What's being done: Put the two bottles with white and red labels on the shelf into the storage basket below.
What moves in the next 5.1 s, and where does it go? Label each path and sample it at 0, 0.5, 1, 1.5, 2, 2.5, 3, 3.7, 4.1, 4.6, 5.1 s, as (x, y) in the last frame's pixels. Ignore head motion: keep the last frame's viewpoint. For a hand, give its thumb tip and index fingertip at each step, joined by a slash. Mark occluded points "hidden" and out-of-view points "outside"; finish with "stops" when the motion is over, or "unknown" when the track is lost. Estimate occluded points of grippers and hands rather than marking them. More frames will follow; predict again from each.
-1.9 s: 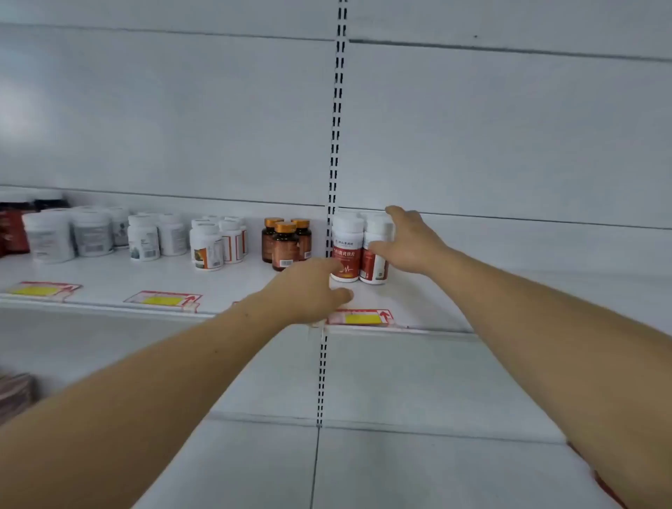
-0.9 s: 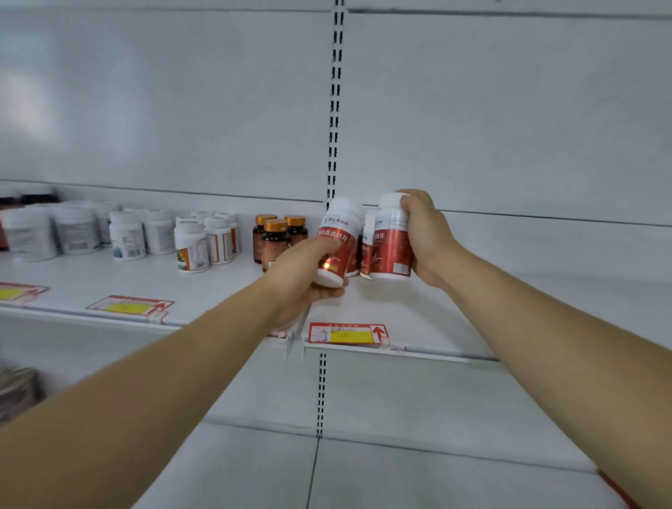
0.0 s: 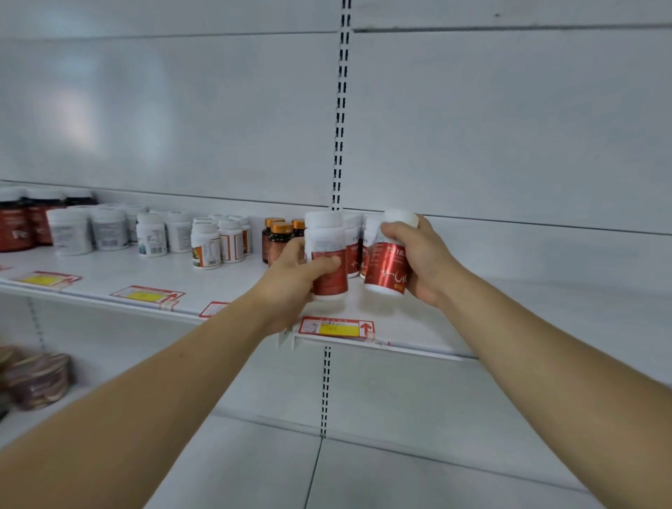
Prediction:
white bottle with red label: (327, 255) (330, 242) (323, 242) (325, 255) (335, 255) (322, 226) (239, 223) outside outside outside outside
white bottle with red label: (392, 253) (385, 254) (399, 219) (385, 241) (384, 260) (401, 224) (333, 214) outside outside outside outside
left hand: (338, 259)/(329, 243) (333, 241)/(333, 230) (317, 232)/(297, 211) (336, 238)/(333, 205) (339, 232)/(331, 211) (307, 222)/(302, 223) (239, 240)/(251, 230) outside outside outside outside
right hand: (380, 225)/(386, 217) (387, 222)/(398, 224) (414, 210)/(412, 220) (368, 254)/(392, 203) (370, 252)/(391, 219) (407, 215)/(409, 226) (312, 201)/(323, 199) outside outside outside outside

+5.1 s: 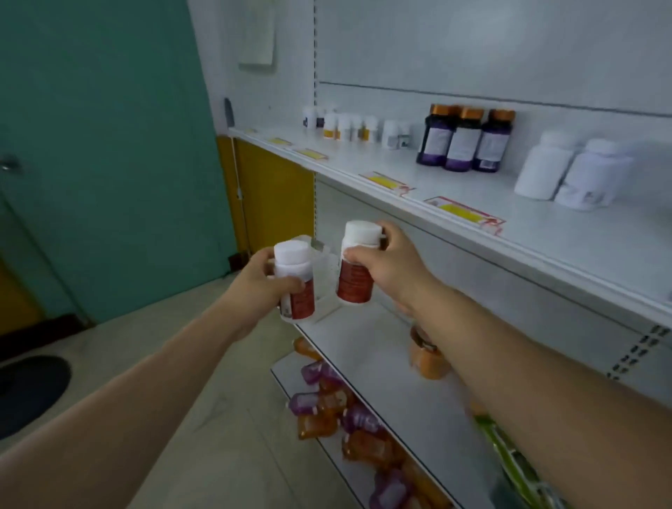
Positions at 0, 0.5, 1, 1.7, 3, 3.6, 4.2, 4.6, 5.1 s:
white bottle with red label: (295, 280) (271, 258) (271, 234) (299, 245) hidden hidden hidden hidden hidden
white bottle with red label: (358, 263) (316, 255) (296, 237) (311, 247) hidden hidden hidden hidden hidden
left hand: (303, 285)/(288, 251) (277, 260)/(267, 243) (274, 234)/(277, 220) (297, 246)/(304, 232) (272, 227)/(301, 215) (415, 348)/(529, 336) unknown
right hand: (342, 250)/(359, 225) (309, 249)/(321, 235) (290, 233)/(306, 225) (307, 247)/(320, 238) (290, 220)/(319, 223) (535, 371)/outside unknown

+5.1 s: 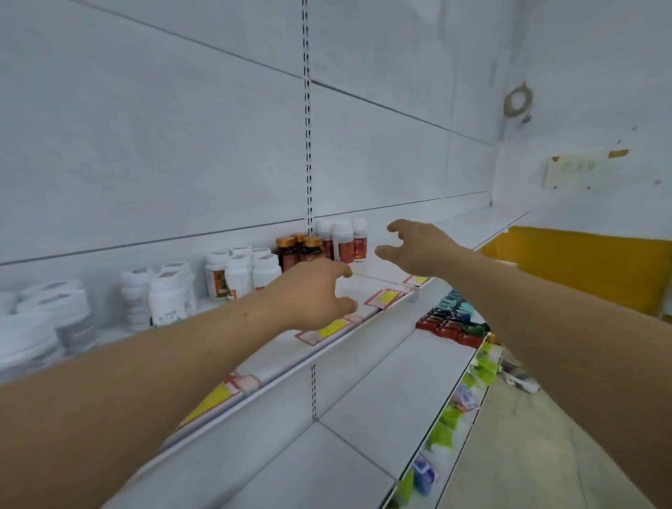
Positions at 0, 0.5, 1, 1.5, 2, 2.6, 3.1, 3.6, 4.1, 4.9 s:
white bottle with red label: (343, 242) (343, 242) (345, 241) (362, 248) (358, 244) (367, 237) (369, 235) (354, 233) (368, 246) (366, 249)
white bottle with red label: (359, 239) (359, 239) (360, 238) (382, 240) (380, 237) (388, 223) (387, 225) (384, 222) (376, 214) (389, 233)
left hand: (360, 302)/(352, 266) (369, 251)/(360, 238) (359, 238)/(341, 215) (378, 243)/(355, 216) (373, 237)/(352, 226) (382, 231)/(371, 228) (387, 233)/(376, 229) (367, 233)/(349, 222) (373, 232)/(367, 217) (373, 230)/(363, 217)
right hand: (374, 245)/(388, 223) (359, 228)/(359, 204) (355, 233)/(346, 217) (378, 240)/(367, 219) (377, 233)/(368, 217) (382, 214)/(375, 204) (381, 218)/(375, 204) (382, 213)/(383, 200) (380, 218)/(372, 213) (385, 242)/(377, 208)

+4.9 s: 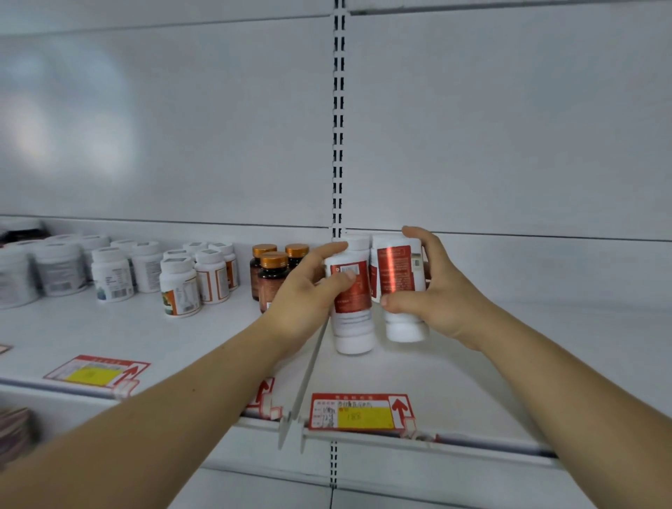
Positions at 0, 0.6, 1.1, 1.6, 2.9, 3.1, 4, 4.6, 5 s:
white bottle with red label: (351, 300) (344, 292) (273, 240) outside outside outside outside outside outside
white bottle with red label: (401, 289) (402, 294) (370, 240) outside outside outside outside outside outside
left hand: (351, 271)/(349, 243) (350, 262)/(341, 240) (255, 228)/(239, 216) outside outside outside outside outside outside
right hand: (379, 303)/(394, 232) (379, 283)/(398, 245) (354, 233)/(389, 215) outside outside outside outside outside outside

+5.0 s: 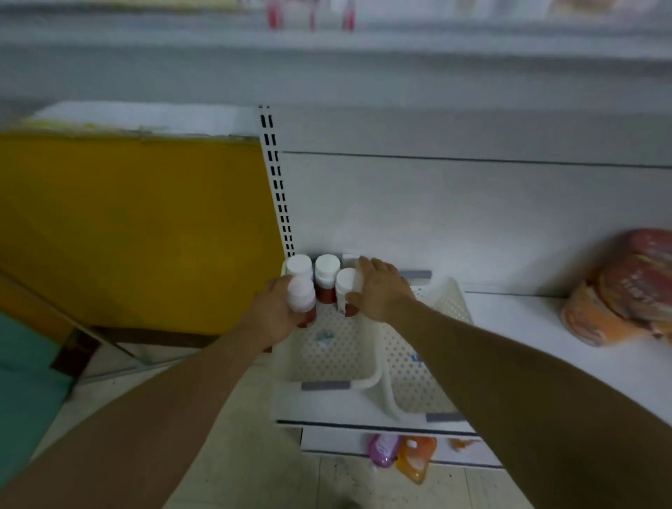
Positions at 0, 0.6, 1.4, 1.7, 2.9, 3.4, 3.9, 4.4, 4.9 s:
left hand: (314, 314)/(299, 279) outside unknown
right hand: (347, 293)/(360, 257) outside unknown

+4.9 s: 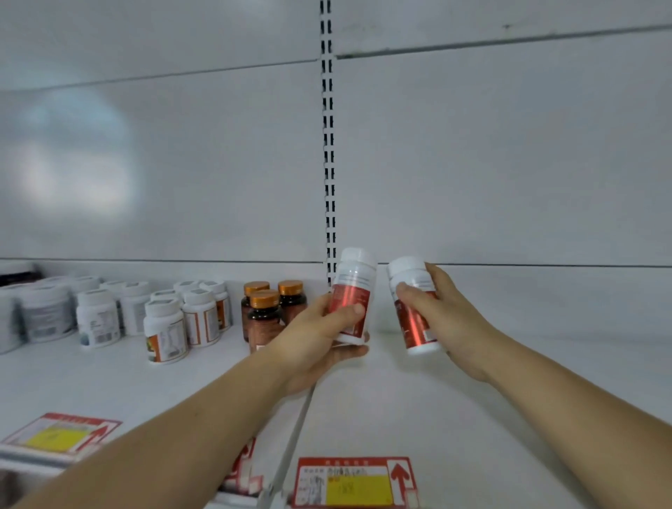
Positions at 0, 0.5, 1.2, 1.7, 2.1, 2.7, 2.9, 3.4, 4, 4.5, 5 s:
white bottle with red label: (351, 296) (352, 295) (357, 303) (347, 293) (346, 323) (355, 338) (357, 337) (359, 333) (345, 331) (210, 240) outside
white bottle with red label: (415, 305) (423, 294) (427, 296) (439, 268) (409, 281) (409, 300) (408, 310) (412, 328) (403, 320) (306, 226) outside
left hand: (364, 308)/(368, 296) (361, 307)/(369, 293) (369, 341)/(362, 293) (333, 290)/(312, 267) (347, 295)/(343, 270) (372, 323)/(359, 285) (373, 317)/(361, 290) (379, 309)/(366, 282) (355, 323)/(363, 283) (178, 244)/(188, 253) outside
right hand: (395, 288)/(403, 261) (408, 279)/(407, 267) (404, 280)/(415, 252) (432, 264)/(477, 251) (413, 278)/(422, 278) (388, 319)/(402, 278) (384, 328)/(403, 255) (388, 328)/(400, 279) (391, 328)/(410, 268) (311, 204)/(322, 225) outside

